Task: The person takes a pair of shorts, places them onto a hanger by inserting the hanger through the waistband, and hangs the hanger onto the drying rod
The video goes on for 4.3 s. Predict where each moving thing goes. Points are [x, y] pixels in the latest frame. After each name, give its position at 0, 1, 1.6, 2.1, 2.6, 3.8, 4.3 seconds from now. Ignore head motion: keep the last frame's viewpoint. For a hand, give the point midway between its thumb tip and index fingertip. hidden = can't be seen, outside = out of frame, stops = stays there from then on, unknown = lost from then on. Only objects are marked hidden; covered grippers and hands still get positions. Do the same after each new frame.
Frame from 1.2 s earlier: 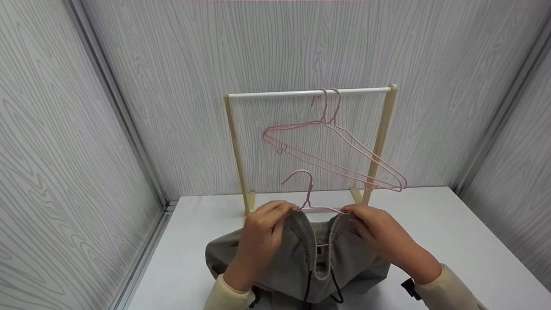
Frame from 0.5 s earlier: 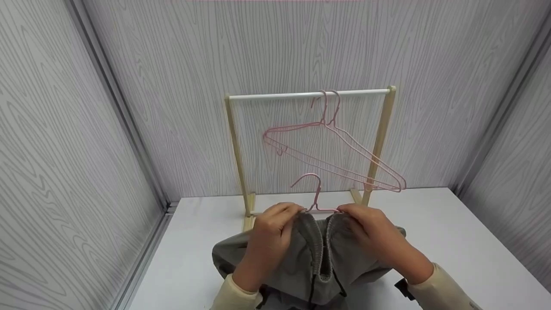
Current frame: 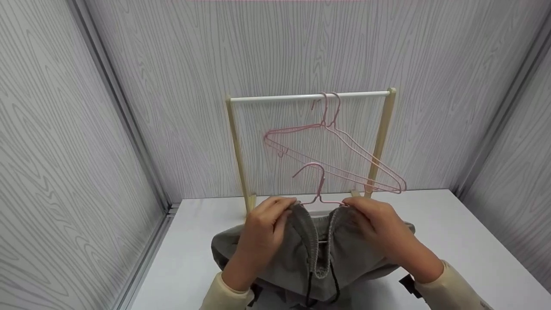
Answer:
gray-green drawstring shorts: [314, 269] [318, 268] [321, 267] [323, 259] [323, 257] [327, 248] [327, 252]
pink wire hanger: [319, 197] [333, 182] [334, 181] [325, 174] [316, 176] [320, 165] [320, 161]
left hand: [292, 202] [264, 200] [257, 203] [248, 199] [240, 203] [235, 203] [220, 211]
right hand: [341, 204] [356, 191] [360, 190] [372, 188] [384, 196] [399, 189] [401, 189]

